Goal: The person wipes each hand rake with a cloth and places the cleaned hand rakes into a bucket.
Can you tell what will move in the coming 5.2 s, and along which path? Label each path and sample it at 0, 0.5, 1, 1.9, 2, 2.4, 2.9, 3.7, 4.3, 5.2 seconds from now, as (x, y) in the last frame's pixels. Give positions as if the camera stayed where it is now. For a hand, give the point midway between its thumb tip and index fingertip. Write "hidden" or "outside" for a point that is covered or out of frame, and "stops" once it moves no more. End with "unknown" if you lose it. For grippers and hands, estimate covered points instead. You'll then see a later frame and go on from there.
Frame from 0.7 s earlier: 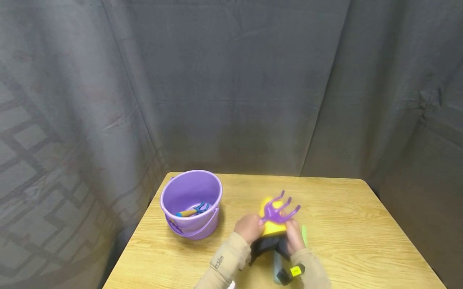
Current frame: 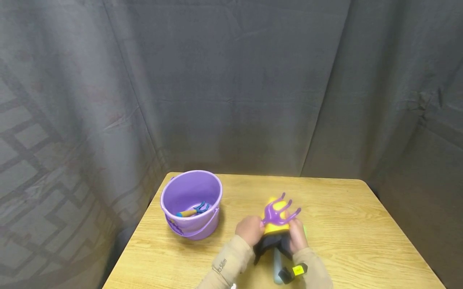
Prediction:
yellow and black cloth: (276, 230) (285, 222) (293, 215) (310, 214) (311, 214) (299, 215) (278, 228) (279, 230) (280, 231) (292, 216)

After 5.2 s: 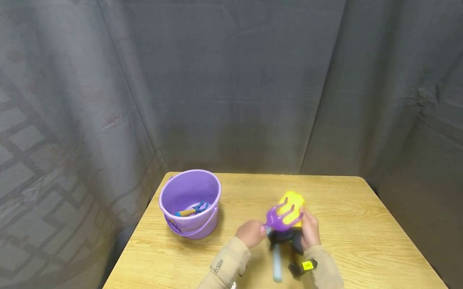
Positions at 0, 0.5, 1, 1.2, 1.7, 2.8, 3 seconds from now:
purple hand rake with pink handle: (273, 220) (271, 220) (270, 221) (270, 221) (268, 216) (242, 192) (231, 186)
yellow and black cloth: (291, 214) (298, 211) (304, 209) (309, 209) (309, 212) (304, 218) (304, 219)
left hand: (267, 236) (264, 237) (262, 238) (261, 237) (261, 233) (231, 209) (223, 205)
right hand: (303, 209) (311, 205) (321, 204) (326, 205) (328, 207) (322, 213) (322, 213)

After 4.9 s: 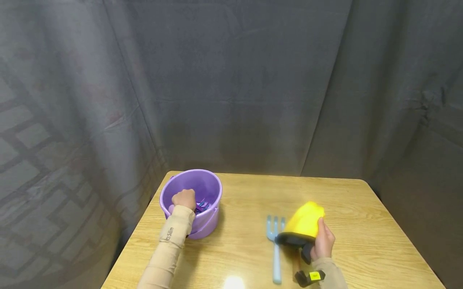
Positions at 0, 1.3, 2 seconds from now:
left hand: (193, 201) (200, 205) (210, 204)

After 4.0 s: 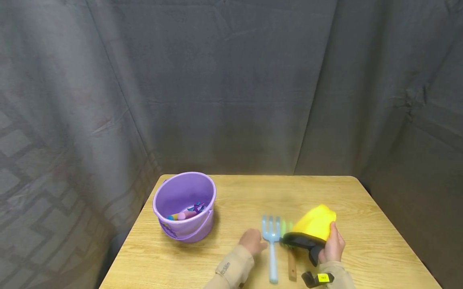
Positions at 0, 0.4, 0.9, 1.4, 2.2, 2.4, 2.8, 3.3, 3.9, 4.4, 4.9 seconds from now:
yellow and black cloth: (313, 226) (312, 227) (312, 227) (311, 227) (310, 228) (309, 229) (308, 227) (306, 219) (288, 207) (274, 209) (282, 210)
light blue hand rake: (272, 246) (272, 246) (272, 245) (265, 238) (253, 232) (250, 228) (247, 223) (253, 223) (257, 226) (259, 231) (263, 232)
left hand: (267, 249) (275, 252) (275, 256) (265, 250) (251, 242) (249, 238) (246, 233) (251, 234) (258, 236) (261, 238) (265, 240)
right hand: (334, 222) (333, 222) (333, 222) (332, 222) (331, 223) (330, 223) (328, 222) (324, 217) (292, 216) (270, 226) (282, 218)

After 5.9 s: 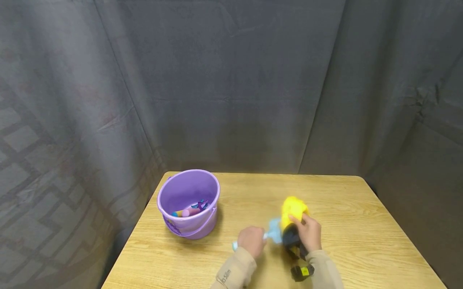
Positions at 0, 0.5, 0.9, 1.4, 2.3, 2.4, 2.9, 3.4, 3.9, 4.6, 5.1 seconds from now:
yellow and black cloth: (292, 217) (294, 219) (302, 217) (316, 215) (319, 216) (308, 214) (275, 214) (275, 216) (284, 217) (289, 219) (293, 220)
light blue hand rake: (269, 234) (266, 232) (265, 231) (263, 230) (261, 228) (261, 228) (261, 230) (233, 244) (267, 236) stops
right hand: (299, 224) (300, 218) (310, 214) (330, 213) (328, 214) (317, 215) (277, 226) (275, 225) (284, 227) (298, 226) (300, 224)

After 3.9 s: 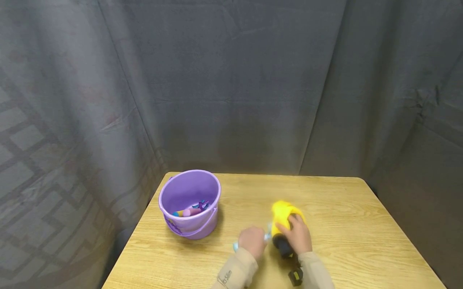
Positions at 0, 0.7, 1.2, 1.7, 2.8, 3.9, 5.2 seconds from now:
yellow and black cloth: (284, 218) (290, 219) (293, 220) (297, 220) (323, 214) (293, 207) (278, 206)
light blue hand rake: (268, 236) (268, 236) (268, 233) (267, 231) (262, 227) (262, 221) (263, 229)
left hand: (266, 245) (266, 245) (264, 242) (264, 240) (260, 237) (262, 231) (263, 236)
right hand: (285, 227) (298, 227) (301, 225) (304, 222) (339, 209) (292, 221) (277, 225)

